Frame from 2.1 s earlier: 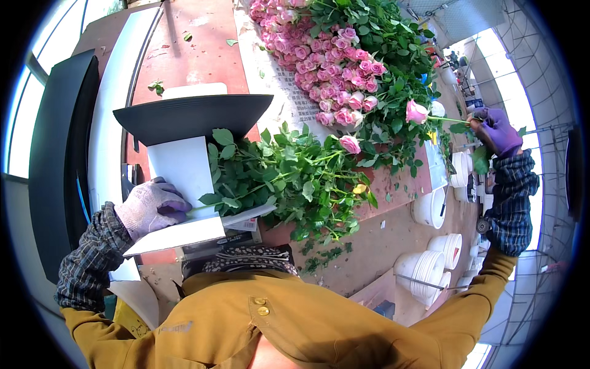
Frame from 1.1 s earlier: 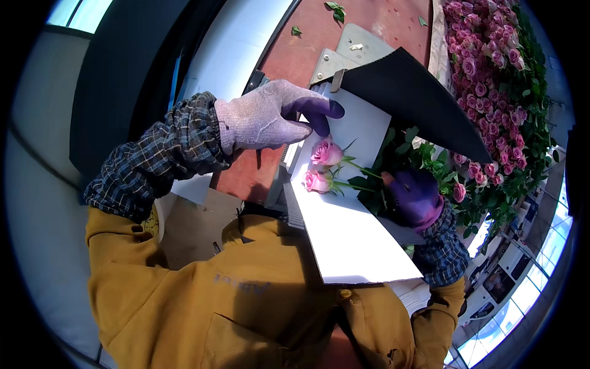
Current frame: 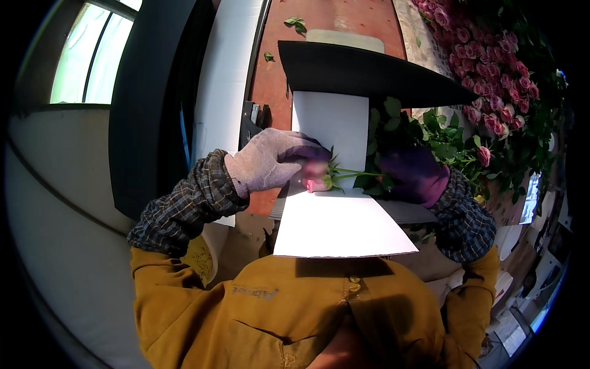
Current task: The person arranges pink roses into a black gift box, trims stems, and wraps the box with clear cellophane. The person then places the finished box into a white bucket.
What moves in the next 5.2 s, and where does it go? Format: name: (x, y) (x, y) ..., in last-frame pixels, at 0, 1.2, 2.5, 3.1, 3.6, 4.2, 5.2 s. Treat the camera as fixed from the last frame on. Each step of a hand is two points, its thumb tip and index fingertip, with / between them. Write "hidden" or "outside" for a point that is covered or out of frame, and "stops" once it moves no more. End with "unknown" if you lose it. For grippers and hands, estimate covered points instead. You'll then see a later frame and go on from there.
pink rose: hidden (513, 123) (325, 131) (314, 145) (313, 135) stops
left hand: (309, 163)/(321, 159) (300, 180)/(302, 165) (304, 180)/(323, 173) (293, 182)/(304, 179) (289, 178)/(298, 172) (283, 188)/(296, 184) (291, 182)/(301, 178)
right hand: (384, 182)/(389, 170) (508, 139)/(512, 133) (354, 145)/(350, 128) (343, 163)/(333, 145) (520, 39)/(517, 34) outside unknown

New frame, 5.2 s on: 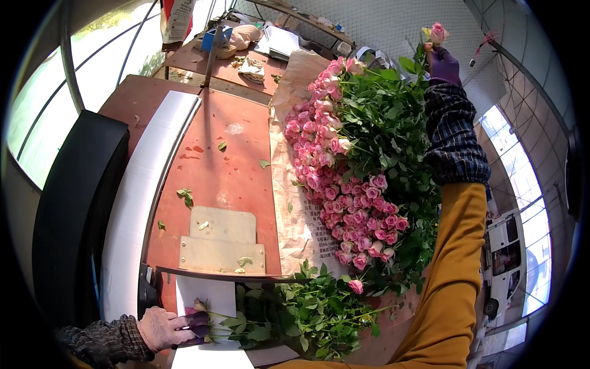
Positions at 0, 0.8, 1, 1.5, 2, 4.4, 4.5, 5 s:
pink rose: (436, 35) (304, 225) (180, 348) (188, 303) (195, 296) (191, 300) stops
pink rose: hidden hidden hidden hidden hidden (214, 285) (210, 278) (200, 280)
left hand: (186, 337)/(193, 334) (192, 329)/(201, 326) (190, 327)/(204, 322) (205, 333)/(218, 326) (201, 335)/(206, 320) (207, 331)/(212, 315) (212, 332)/(215, 317) (211, 336)/(215, 319)
right hand: (423, 44)/(424, 45) (541, 206)/(550, 140) (288, 323)/(249, 308) (238, 299)/(220, 290) (235, 307)/(222, 292) (258, 287)/(244, 277) (246, 283)/(233, 271) (237, 281)/(211, 265)

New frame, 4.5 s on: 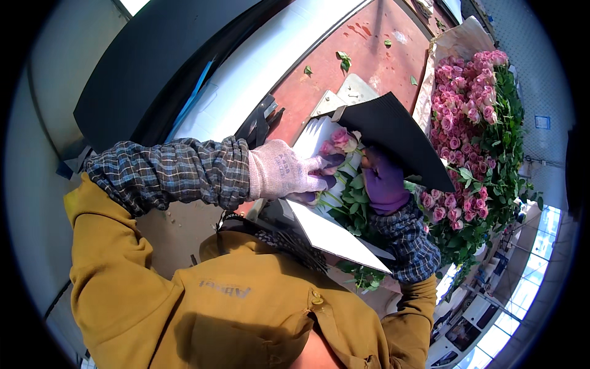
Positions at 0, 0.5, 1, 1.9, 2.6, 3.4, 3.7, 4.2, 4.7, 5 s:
pink rose: (344, 140) (334, 137) (337, 138) hidden (333, 134) stops
white cardboard divider strip: (323, 217) (323, 217) (323, 217) (323, 217) (323, 217) (331, 223) (341, 173) (334, 178) (329, 175) (318, 170)
left hand: (308, 198)/(323, 183) (307, 202)/(323, 184) (307, 139)/(336, 145) (322, 172)/(332, 157) (303, 175)/(326, 159) (305, 181)/(329, 163) (299, 174)/(331, 163) (304, 187)/(332, 169) (309, 188)/(319, 164) (250, 169)/(253, 151)
right hand: (367, 164)/(366, 145) (361, 157)/(351, 128) (363, 159)/(353, 128) (332, 201)/(333, 193) (332, 209)/(333, 206) (378, 270)/(369, 250) (390, 174)/(386, 148) (361, 189)/(365, 152) (346, 204)/(358, 154) (343, 208)/(348, 146)

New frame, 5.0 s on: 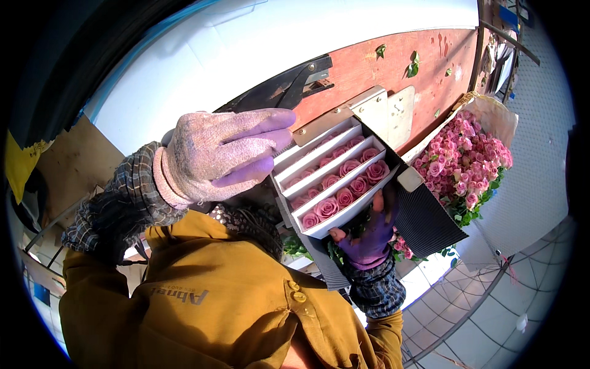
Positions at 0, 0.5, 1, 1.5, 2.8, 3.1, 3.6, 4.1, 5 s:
white cardboard divider strip: (348, 208) (349, 207) (337, 212) (303, 170) stops
black corrugated wrapping sheet: (424, 217) (424, 217) (424, 217) (387, 177) (343, 190) (357, 190) (350, 165) (339, 166) (335, 166)
bunch of pink roses: (401, 245) (401, 245) (401, 245) (401, 245) (401, 245) (401, 245) (368, 200) (430, 237) hidden
left hand: (263, 157)/(283, 140) (288, 181)/(306, 167) (333, 203)/(364, 178) (332, 185)/(355, 157) (346, 168)/(373, 187) (322, 193)/(339, 195) (316, 178)/(337, 188) (311, 184)/(336, 191) (321, 186)/(347, 195)
right hand: (331, 226)/(380, 186) (328, 228)/(377, 188) (345, 223)/(368, 200) (383, 203)/(386, 195) (351, 192)/(353, 187) (373, 220)/(387, 218) (371, 231)/(390, 226) (425, 268)/(434, 268) (437, 287)/(438, 286)

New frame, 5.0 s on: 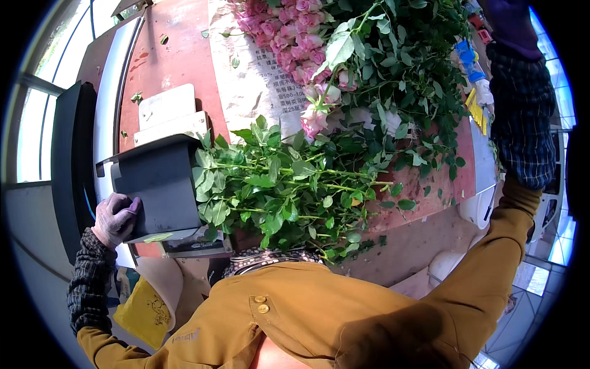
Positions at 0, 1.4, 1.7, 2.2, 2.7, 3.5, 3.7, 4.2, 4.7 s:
black corrugated wrapping sheet: (157, 189) (193, 170) (206, 183) (217, 201) (209, 207) (197, 205) (198, 203) (206, 203) (192, 191)
black plier stapler: (125, 195) (125, 195) (125, 195) (144, 230) (153, 220) (134, 179) (141, 185) (165, 205) (209, 236)
left hand: (131, 215)/(138, 202) (166, 172)/(180, 174) (171, 174)/(188, 183) (185, 185)/(201, 183) (185, 200)/(200, 197) (176, 206)/(191, 196) (176, 204)/(190, 193) (184, 202)/(198, 187) (157, 170)/(173, 191)
right hand: outside (149, 216)/(152, 192) (157, 208)/(161, 183) (141, 237)/(144, 225) (148, 211)/(152, 213) (123, 181)/(116, 173) (133, 163)/(126, 151) (150, 157)/(149, 142) (196, 250)/(206, 226)

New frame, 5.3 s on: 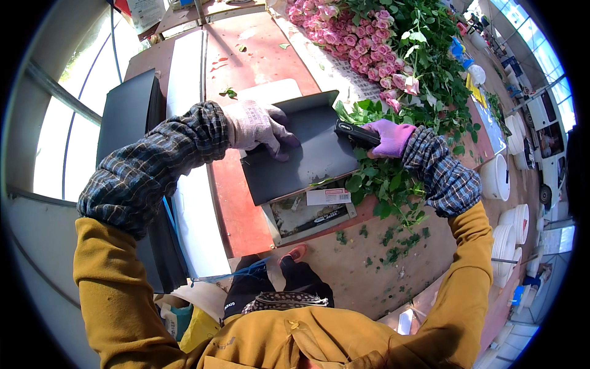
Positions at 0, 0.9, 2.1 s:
black corrugated wrapping sheet: (300, 152) (293, 147) (301, 109)
black plier stapler: (358, 134) (211, 186) hidden
left hand: (257, 142)/(281, 158) (256, 137)/(277, 151) (386, 96)/(380, 88)
right hand: (370, 155)/(358, 139) (211, 212)/(222, 190) (396, 201)/(394, 194)

